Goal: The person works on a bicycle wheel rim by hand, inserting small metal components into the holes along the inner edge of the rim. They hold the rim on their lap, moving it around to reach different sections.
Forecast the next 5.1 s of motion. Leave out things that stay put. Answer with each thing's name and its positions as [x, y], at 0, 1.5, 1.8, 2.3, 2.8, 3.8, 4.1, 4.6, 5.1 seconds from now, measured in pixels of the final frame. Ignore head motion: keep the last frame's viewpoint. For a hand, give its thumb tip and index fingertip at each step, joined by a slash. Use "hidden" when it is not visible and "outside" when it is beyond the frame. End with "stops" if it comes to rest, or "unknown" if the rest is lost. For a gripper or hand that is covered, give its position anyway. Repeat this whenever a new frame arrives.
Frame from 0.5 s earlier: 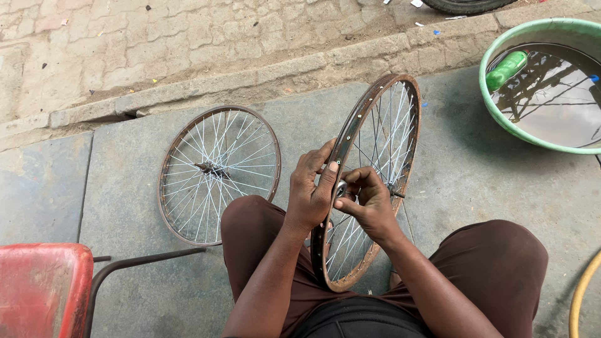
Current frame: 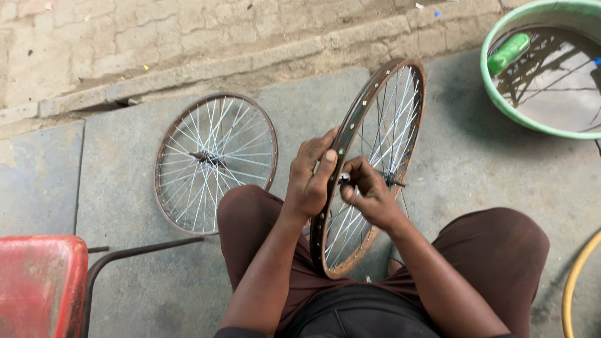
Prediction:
rusty spoked bicycle wheel with black hub: [370, 169] [392, 155] [387, 154] [381, 156] [383, 154] [396, 156] [397, 155] [393, 154] [401, 157]
small round metal spoke wrench: [345, 178] [352, 178] [348, 180] [346, 179] [348, 177] [348, 190] [347, 190] [344, 188] [347, 197]
left hand: [333, 151]/[336, 126] [342, 174]/[353, 150] [340, 173]/[348, 150] [337, 171]/[343, 146] [339, 168]/[346, 144] [331, 155]/[344, 142] [330, 154]/[343, 142] [331, 152]/[342, 141] [344, 157]/[354, 140]
right hand: [343, 190]/[345, 177] [358, 184]/[350, 167] [338, 192]/[335, 169] [337, 180]/[336, 169] [336, 177]/[336, 170] [346, 196]/[343, 184] [349, 202]/[349, 175] [340, 198]/[348, 182] [344, 199]/[350, 183]

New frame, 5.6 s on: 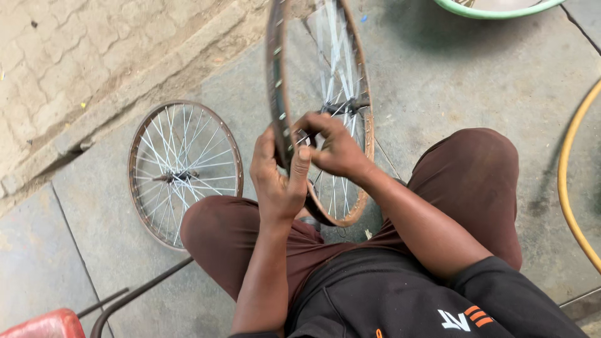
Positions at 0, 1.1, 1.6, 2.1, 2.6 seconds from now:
rusty spoked bicycle wheel with black hub: [322, 99] [325, 105] [314, 87] [325, 84] [345, 77]
left hand: [307, 148]/[285, 123] [281, 148]/[267, 147] [264, 133]/[271, 139] [314, 140]/[306, 145] [370, 102]/[361, 94]
right hand: [298, 147]/[297, 137] [322, 134]/[322, 115] [433, 177]/[446, 169] [498, 195]/[531, 188] unknown

